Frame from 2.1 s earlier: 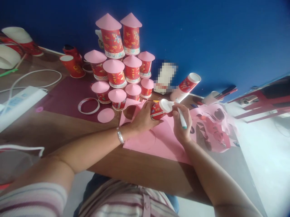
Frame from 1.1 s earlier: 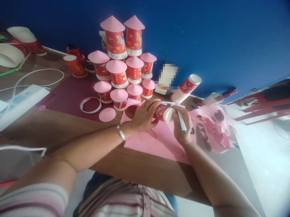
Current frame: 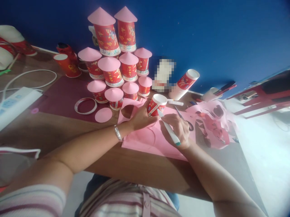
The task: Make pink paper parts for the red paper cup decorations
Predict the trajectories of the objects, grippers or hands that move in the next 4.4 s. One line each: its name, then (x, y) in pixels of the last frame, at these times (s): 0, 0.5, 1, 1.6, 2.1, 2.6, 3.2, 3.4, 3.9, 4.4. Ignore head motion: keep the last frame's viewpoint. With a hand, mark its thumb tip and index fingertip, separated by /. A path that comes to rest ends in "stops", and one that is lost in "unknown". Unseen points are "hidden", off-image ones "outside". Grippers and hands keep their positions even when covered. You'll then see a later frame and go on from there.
white marker with teal end: (171, 133) (169, 130) (171, 129) (176, 126) (178, 123) (179, 123) (177, 124) (174, 131) (165, 131) (163, 130)
right hand: (162, 120)/(159, 119) (161, 120)/(157, 116) (163, 119)/(159, 115) (166, 115)/(164, 115) (169, 113)/(166, 112) (169, 113)/(166, 113) (167, 115)/(165, 117) (164, 119)/(161, 119) (163, 121)/(155, 116) (161, 122)/(154, 117)

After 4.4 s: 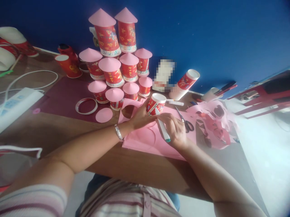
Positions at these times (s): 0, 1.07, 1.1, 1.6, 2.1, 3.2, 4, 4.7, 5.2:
white marker with teal end: (164, 130) (164, 130) (164, 130) (168, 127) (171, 125) (166, 130) (168, 128) (171, 124) (173, 125)
left hand: (165, 118)/(158, 102) (164, 116)/(157, 102) (164, 116)/(157, 102) (161, 113)/(156, 102) (160, 112)/(157, 103) (164, 118)/(157, 103) (163, 115)/(157, 102) (162, 113)/(158, 103) (162, 113)/(158, 103)
right hand: (161, 122)/(154, 117) (159, 122)/(153, 118) (160, 122)/(154, 117) (165, 119)/(159, 116) (166, 118)/(161, 114) (161, 121)/(155, 118) (163, 119)/(158, 115) (167, 117)/(161, 114) (168, 117)/(163, 115)

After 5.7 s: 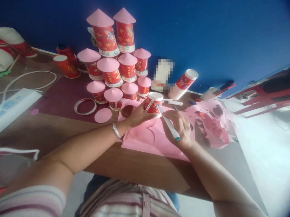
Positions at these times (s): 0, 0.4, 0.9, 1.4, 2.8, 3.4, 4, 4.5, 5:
small red patterned paper cup: (154, 104) (155, 105) (154, 104) (154, 104) (157, 105) (159, 109) (158, 106) (159, 107) (157, 106)
white marker with teal end: (170, 127) (170, 125) (169, 127) (170, 128) (174, 114) (176, 112) (176, 114) (172, 114) (170, 114)
left hand: (161, 115)/(159, 103) (161, 116)/(158, 104) (161, 115)/(158, 101) (161, 115)/(157, 102) (159, 116)/(153, 99) (157, 118)/(158, 100) (159, 115)/(154, 102) (162, 118)/(161, 102) (161, 117)/(160, 100)
right hand: (165, 118)/(160, 114) (164, 118)/(160, 114) (163, 119)/(158, 117) (163, 119)/(159, 117) (159, 115)/(171, 104) (163, 115)/(172, 104) (168, 112)/(171, 106) (168, 111)/(167, 108) (165, 112)/(165, 109)

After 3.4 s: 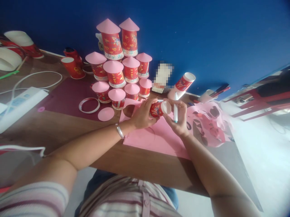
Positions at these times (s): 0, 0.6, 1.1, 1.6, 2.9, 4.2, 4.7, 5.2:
small red patterned paper cup: (159, 108) (158, 106) (159, 107) (157, 106) (155, 106) (158, 107) (155, 105) (156, 105)
white marker with teal end: (175, 112) (175, 113) (172, 113) (170, 114) (168, 114) (176, 114) (177, 125) (170, 126)
left hand: (158, 118)/(158, 101) (159, 115)/(155, 102) (162, 116)/(161, 102) (162, 116)/(160, 100) (162, 115)/(160, 104) (165, 119)/(158, 104) (165, 115)/(157, 105) (164, 117)/(157, 106)
right hand: (163, 115)/(171, 104) (167, 111)/(170, 106) (168, 111)/(167, 108) (165, 112)/(165, 109) (164, 113)/(163, 108) (170, 110)/(167, 105) (166, 116)/(163, 114) (163, 117)/(161, 116)

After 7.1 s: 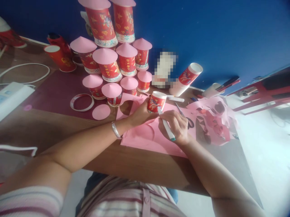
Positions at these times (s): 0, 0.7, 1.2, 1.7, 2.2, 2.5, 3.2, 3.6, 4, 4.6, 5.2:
white marker with teal end: (167, 127) (168, 128) (167, 127) (168, 126) (167, 128) (169, 129) (168, 127) (167, 127) (166, 128) (167, 128) (172, 118)
right hand: (162, 117)/(157, 117) (163, 117)/(158, 118) (161, 117)/(158, 118) (163, 116)/(159, 118) (162, 117)/(158, 120) (162, 118)/(158, 120) (162, 116)/(158, 118) (161, 117)/(157, 118) (158, 118)/(156, 120) (162, 118)/(157, 120) (165, 114)/(160, 112)

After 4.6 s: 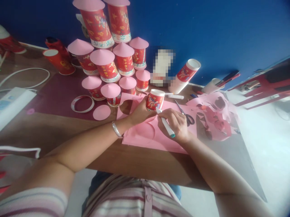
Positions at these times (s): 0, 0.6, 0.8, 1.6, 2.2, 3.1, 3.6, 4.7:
white marker with teal end: (167, 125) (171, 115) (170, 112) (171, 108) (168, 109) (180, 112) (172, 124) (168, 124)
left hand: (166, 112)/(156, 100) (165, 110)/(156, 99) (164, 108)/(154, 100) (161, 107)/(157, 96) (162, 115)/(160, 98) (163, 111)/(154, 98) stops
right hand: (161, 116)/(157, 118) (164, 112)/(160, 110) (161, 111)/(160, 107) (165, 107)/(162, 101) (166, 110)/(162, 101) (171, 105)/(167, 103) (163, 115)/(162, 114) (160, 115)/(157, 114)

